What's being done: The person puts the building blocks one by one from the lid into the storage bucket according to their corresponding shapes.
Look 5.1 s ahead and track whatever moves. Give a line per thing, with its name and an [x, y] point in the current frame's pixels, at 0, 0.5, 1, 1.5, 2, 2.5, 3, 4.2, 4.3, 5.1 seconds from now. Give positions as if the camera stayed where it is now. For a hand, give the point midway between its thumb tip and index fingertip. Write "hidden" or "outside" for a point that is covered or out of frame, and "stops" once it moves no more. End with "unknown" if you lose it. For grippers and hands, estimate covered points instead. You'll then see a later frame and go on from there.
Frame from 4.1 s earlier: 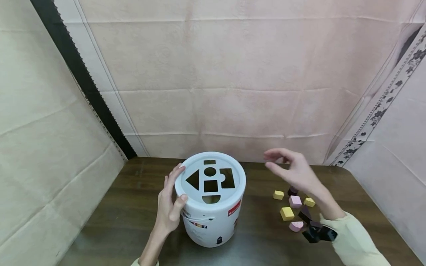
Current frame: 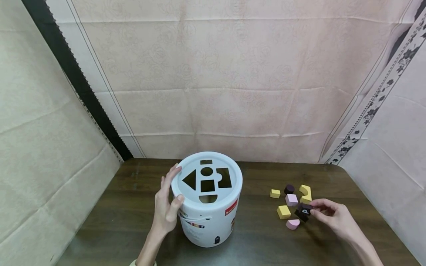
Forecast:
dark brown rectangular block with white letter: [306, 210] [294, 193] [279, 176] [261, 162] [245, 155] [223, 155] [210, 156] hidden hidden hidden
right hand: [309, 210] [296, 193] [282, 176] [264, 161] [248, 155] [226, 153] [212, 155] [260, 148] [267, 150] [308, 176]

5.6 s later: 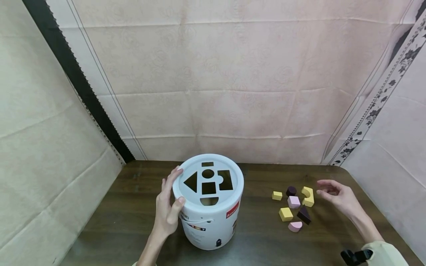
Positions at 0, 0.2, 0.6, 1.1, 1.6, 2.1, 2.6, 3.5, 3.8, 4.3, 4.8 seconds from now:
yellow arch block: [309, 197] [309, 197] [309, 197] [308, 196] [308, 196] [310, 195] [306, 187] [290, 175] [285, 172] [274, 168] [262, 166]
right hand: [316, 188] [316, 190] [313, 194] [310, 195] [308, 196] [310, 195] [305, 187] [290, 175] [285, 172] [274, 168] [263, 165]

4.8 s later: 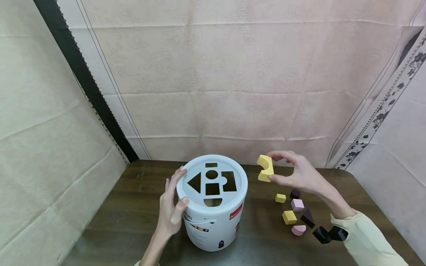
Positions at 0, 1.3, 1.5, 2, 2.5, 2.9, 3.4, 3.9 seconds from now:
yellow arch block: [266, 168] [233, 175] [232, 175] hidden hidden hidden hidden hidden
right hand: [267, 167] [234, 174] [232, 175] [235, 173] [272, 168] [300, 186] [313, 198] [314, 210]

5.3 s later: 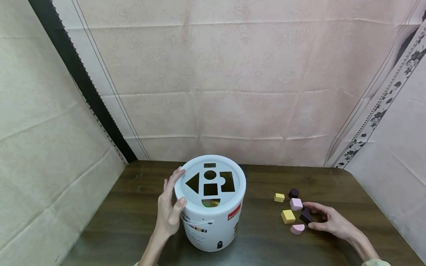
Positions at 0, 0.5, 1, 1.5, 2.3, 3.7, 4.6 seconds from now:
dark brown triangular block: [306, 216] [307, 217] [308, 214] [308, 210] [302, 200] [279, 181] [245, 171]
right hand: [305, 214] [306, 215] [309, 212] [308, 207] [302, 198] [279, 178] [246, 171]

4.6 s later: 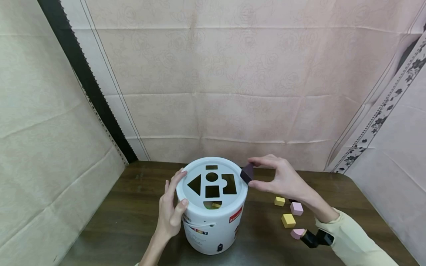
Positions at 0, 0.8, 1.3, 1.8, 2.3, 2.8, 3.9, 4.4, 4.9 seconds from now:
dark brown triangular block: [247, 174] [214, 175] [200, 177] [195, 180] hidden hidden hidden hidden hidden
right hand: [248, 173] [216, 176] [201, 178] [195, 180] [214, 161] [256, 163] [305, 198] [302, 206] [299, 207]

